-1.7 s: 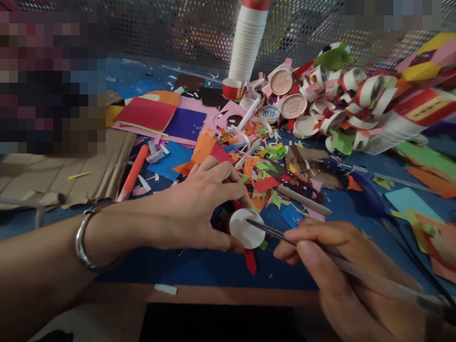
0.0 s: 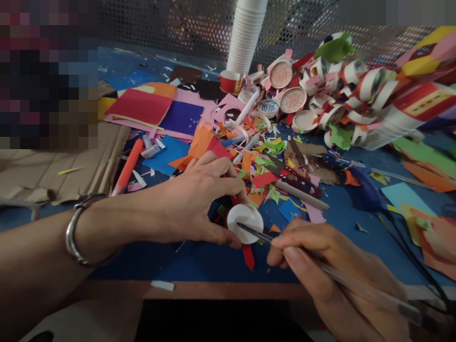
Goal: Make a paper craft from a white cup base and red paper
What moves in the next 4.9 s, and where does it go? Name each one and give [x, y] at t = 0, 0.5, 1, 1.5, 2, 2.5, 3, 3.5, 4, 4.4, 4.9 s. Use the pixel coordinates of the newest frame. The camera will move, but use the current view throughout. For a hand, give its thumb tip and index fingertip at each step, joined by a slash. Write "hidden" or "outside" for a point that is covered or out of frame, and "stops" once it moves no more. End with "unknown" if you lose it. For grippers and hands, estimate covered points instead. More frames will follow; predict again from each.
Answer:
clear pen with black tip: [327, 270] [332, 277] [345, 280] [350, 276] [350, 275] [330, 269] [320, 269] [340, 271] [317, 262] [327, 265] [333, 271]
right hand: [288, 248]/[274, 249] [294, 254]/[280, 257] [304, 253]/[288, 260] [312, 247]/[293, 254] [316, 245]/[293, 249] [295, 248]/[280, 244] [287, 251]/[272, 250] [298, 243]/[282, 241] [279, 244]/[267, 237] [285, 242]/[271, 236] [295, 244]/[278, 243]

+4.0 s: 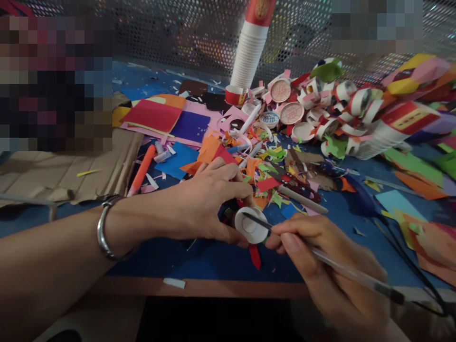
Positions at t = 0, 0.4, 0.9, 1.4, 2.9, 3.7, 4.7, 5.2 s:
clear pen with black tip: [321, 256] [329, 258] [335, 264] [331, 260] [350, 256] [350, 233] [327, 219] [324, 218]
right hand: [285, 241]/[274, 235] [290, 240]/[279, 233] [300, 241]/[285, 241] [296, 238]/[283, 235] [302, 236]/[290, 241] [297, 219]/[306, 244] [280, 208]/[298, 244] [282, 205]/[274, 230]

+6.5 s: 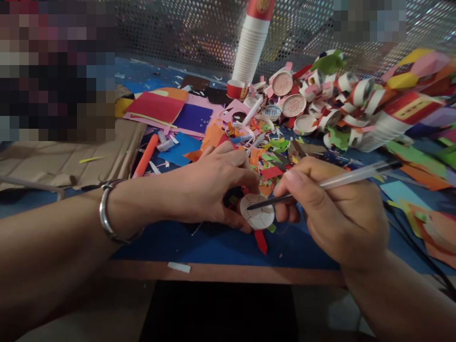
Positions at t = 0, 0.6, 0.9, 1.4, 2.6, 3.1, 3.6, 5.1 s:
clear pen with black tip: [323, 186] [356, 175] [354, 155] [344, 168] [344, 181] [346, 183] [350, 185] [356, 186]
right hand: [286, 176]/[277, 199] [311, 164]/[298, 190] [305, 152]/[300, 183] [300, 160]/[304, 196] [297, 175]/[302, 204] [298, 175]/[294, 199] [297, 175]/[300, 203] [300, 177]/[298, 204]

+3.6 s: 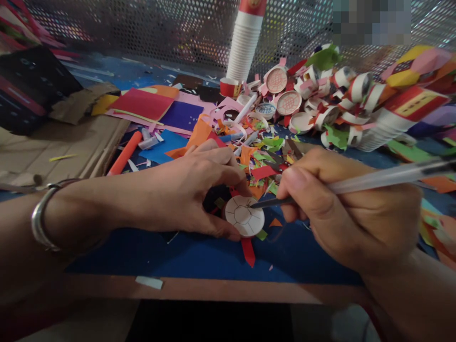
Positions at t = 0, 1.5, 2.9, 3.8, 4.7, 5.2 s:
clear pen with black tip: [348, 185] [355, 187] [350, 188] [347, 196] [310, 173] [321, 188]
right hand: [284, 175]/[289, 208] [287, 177]/[286, 209] [280, 180]/[284, 211] [282, 182]/[296, 212] [256, 172]/[284, 212] [263, 176]/[268, 203]

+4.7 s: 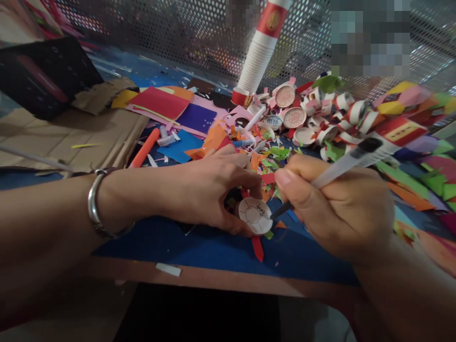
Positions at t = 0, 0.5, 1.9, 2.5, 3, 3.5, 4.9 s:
clear pen with black tip: [326, 178] [334, 191] [336, 186] [328, 202] [325, 187] hidden [345, 197]
left hand: [251, 234]/[256, 206] [250, 234]/[257, 204] [246, 235]/[255, 203] stops
right hand: [279, 173]/[300, 209] [284, 178]/[284, 202] [287, 179]/[295, 206] [275, 191]/[272, 207] [288, 177]/[289, 212] unknown

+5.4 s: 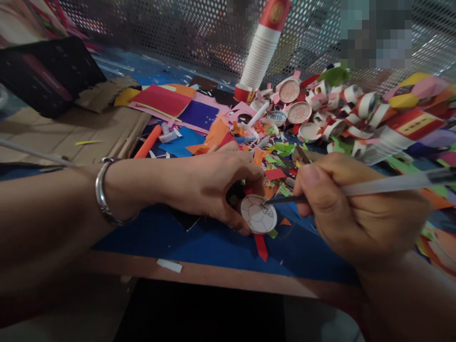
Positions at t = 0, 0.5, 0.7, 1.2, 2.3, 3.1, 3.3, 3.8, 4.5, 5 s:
clear pen with black tip: [356, 189] [358, 193] [357, 192] [357, 194] [356, 195] [356, 197] [358, 195] [358, 196] stops
right hand: [296, 178]/[310, 208] [295, 177]/[303, 208] [296, 177]/[305, 209] [297, 178]/[306, 211] [301, 177]/[315, 211] [301, 179]/[315, 212] [301, 178]/[314, 210] [305, 180]/[322, 213] [301, 181]/[321, 216] [306, 181]/[326, 218]

